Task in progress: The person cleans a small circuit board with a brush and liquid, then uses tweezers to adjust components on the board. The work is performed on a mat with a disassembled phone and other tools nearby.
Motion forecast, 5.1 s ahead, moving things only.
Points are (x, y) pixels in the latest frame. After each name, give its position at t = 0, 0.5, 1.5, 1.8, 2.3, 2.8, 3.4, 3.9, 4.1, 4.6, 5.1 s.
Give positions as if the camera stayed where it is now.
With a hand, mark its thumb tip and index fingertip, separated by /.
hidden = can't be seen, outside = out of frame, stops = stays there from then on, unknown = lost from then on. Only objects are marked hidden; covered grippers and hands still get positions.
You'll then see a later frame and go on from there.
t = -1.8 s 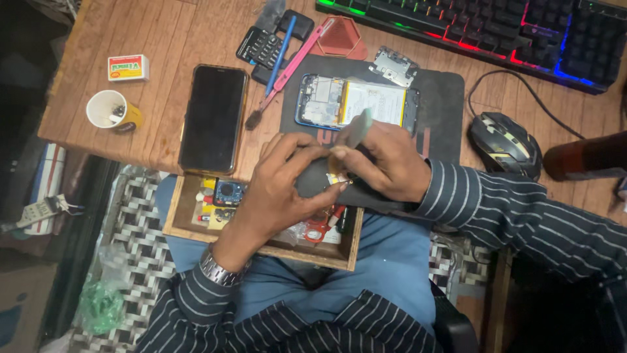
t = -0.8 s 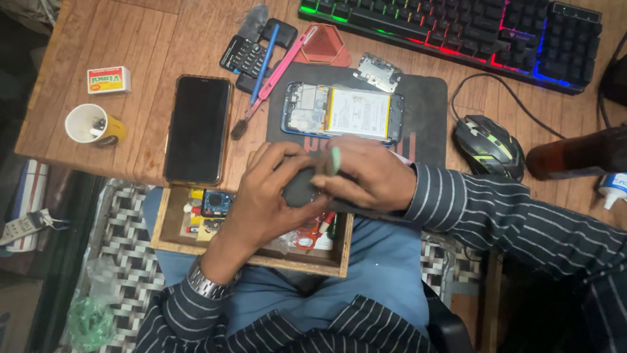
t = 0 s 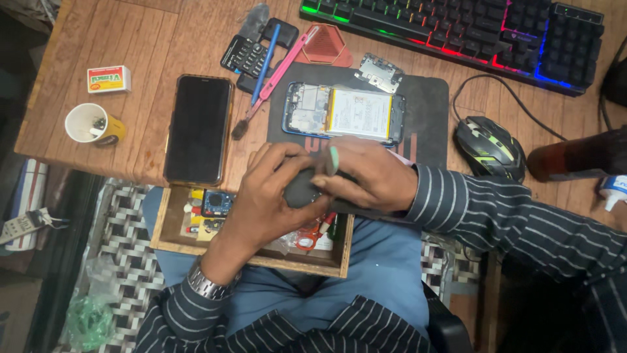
green-handled brush: (329, 164) (327, 165) (366, 125) (329, 161) (333, 153) (333, 157) (332, 170) (333, 172) (336, 159) (342, 154) (343, 151)
left hand: (325, 198)/(312, 161) (325, 200)/(313, 162) (314, 205)/(302, 167) (313, 207)/(299, 167) (314, 204)/(302, 168) (317, 206)/(305, 168) (317, 203)/(304, 168) (313, 206)/(304, 167) (313, 206)/(304, 168) (307, 198)/(302, 160) (308, 202)/(305, 163)
right hand: (320, 180)/(320, 167) (320, 183)/(320, 171) (346, 135)/(344, 140) (323, 171)/(322, 167) (326, 166)/(324, 164) (324, 172)/(323, 169) (324, 180)/(322, 175) (326, 179)/(320, 178) (327, 171)/(325, 173) (329, 168)/(327, 160) (333, 169)/(328, 161)

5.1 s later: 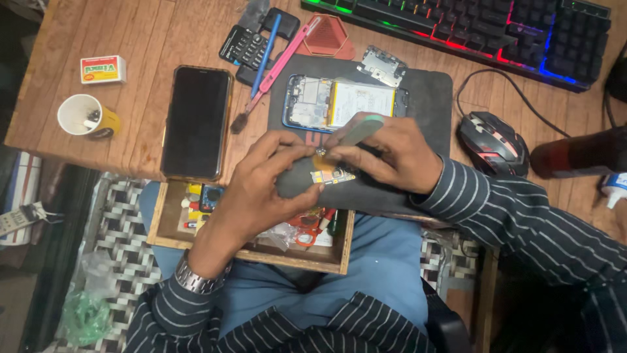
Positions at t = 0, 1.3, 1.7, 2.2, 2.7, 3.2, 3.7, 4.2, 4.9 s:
green-handled brush: (351, 137) (356, 130) (359, 126) (353, 136) (350, 148) (349, 150) (347, 163) (349, 159) (352, 157)
right hand: (341, 155)/(336, 147) (350, 148)/(346, 135) (348, 148)/(344, 135) (346, 155)/(341, 141) (342, 163)/(338, 149) (342, 164)/(335, 151) (343, 171)/(332, 158) (347, 168)/(334, 153) (356, 161)/(335, 157)

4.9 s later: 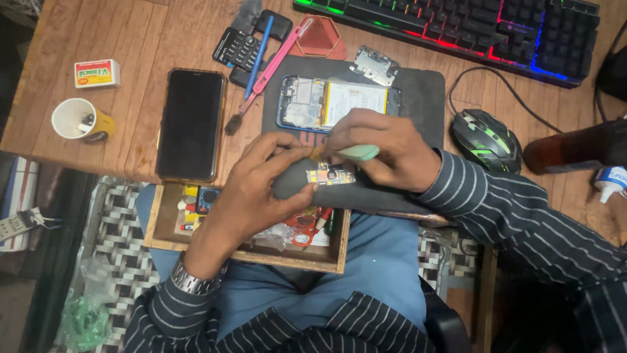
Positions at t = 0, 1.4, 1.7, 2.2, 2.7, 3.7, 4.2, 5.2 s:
green-handled brush: (348, 153) (346, 151) (347, 152) (347, 147) (346, 154) (345, 151) (343, 165) (345, 155)

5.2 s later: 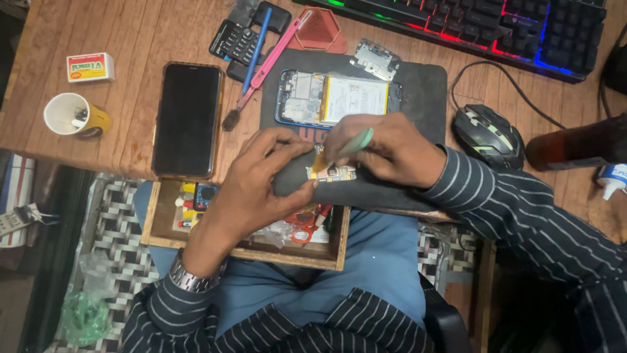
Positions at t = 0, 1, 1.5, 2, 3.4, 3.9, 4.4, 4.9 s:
green-handled brush: (346, 149) (373, 150) (365, 188) (358, 176) (443, 121) (432, 125) stops
small circuit board: (332, 169) (319, 167) (323, 171) (320, 173) (316, 188) stops
left hand: (310, 188)/(309, 146) (306, 192)/(297, 150) (307, 195)/(300, 154) (306, 197)/(298, 156) (299, 210)/(294, 169) (299, 215)/(300, 168) (302, 209)/(300, 166) (302, 208)/(295, 159)
right hand: (349, 156)/(338, 156) (363, 162)/(359, 153) (361, 185)/(355, 185) (355, 180)/(347, 177) (443, 137)/(461, 106) (345, 187)/(339, 171) (324, 179)/(323, 165) (320, 175)/(315, 163)

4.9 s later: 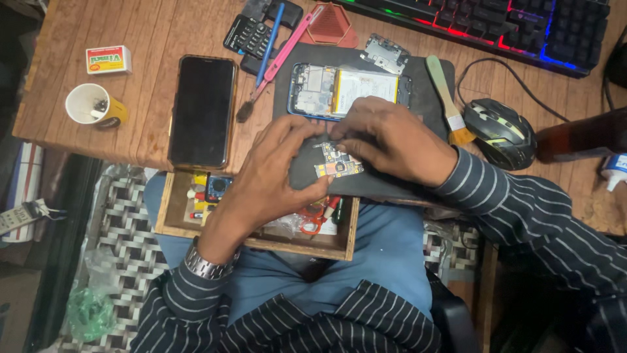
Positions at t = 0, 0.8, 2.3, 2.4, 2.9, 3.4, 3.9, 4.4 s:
small circuit board: (338, 162) (339, 162) (342, 161) (342, 161) (354, 155) (362, 141) (358, 141) (355, 139)
left hand: (326, 180)/(319, 132) (326, 182)/(324, 139) (335, 148)/(334, 141) (334, 147)/(332, 141) (344, 172)/(340, 155) (348, 173)/(353, 160) (344, 178)/(355, 162) (341, 178)/(349, 162)
right hand: (343, 149)/(337, 138) (343, 158)/(338, 138) (353, 172)/(354, 142) (353, 171)/(353, 140) (365, 163)/(369, 152) (374, 160)/(384, 157) (372, 160)/(381, 157) (367, 162)/(376, 157)

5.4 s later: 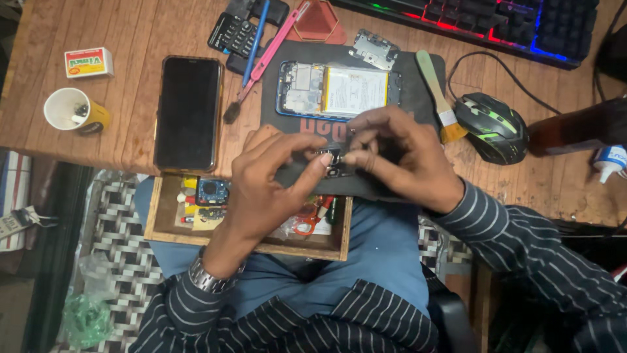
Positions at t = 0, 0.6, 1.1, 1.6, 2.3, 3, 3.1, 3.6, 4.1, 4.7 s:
small circuit board: (333, 162) (331, 168) (327, 171) (326, 169) (326, 174) (327, 168) (327, 168) (324, 169) stops
metal tweezers: (431, 145) (431, 145) (431, 145) (431, 145) (431, 145) (431, 145) (431, 145) (401, 143) (393, 141) (400, 144)
left hand: (322, 160)/(320, 145) (312, 155)/(314, 146) (306, 156)/(305, 145) (304, 157)/(304, 145) (305, 159)/(304, 149) (305, 155)/(301, 146) (303, 156)/(298, 146) (300, 164)/(290, 154) (303, 175)/(292, 175) (316, 195)/(318, 140)
right hand: (356, 158)/(356, 138) (343, 157)/(339, 145) (335, 157)/(337, 144) (334, 159)/(329, 146) (331, 168)/(330, 155) (368, 160)/(365, 135) (404, 148)/(400, 123) (420, 158)/(420, 143) (417, 157)/(419, 144) (426, 161)/(430, 147)

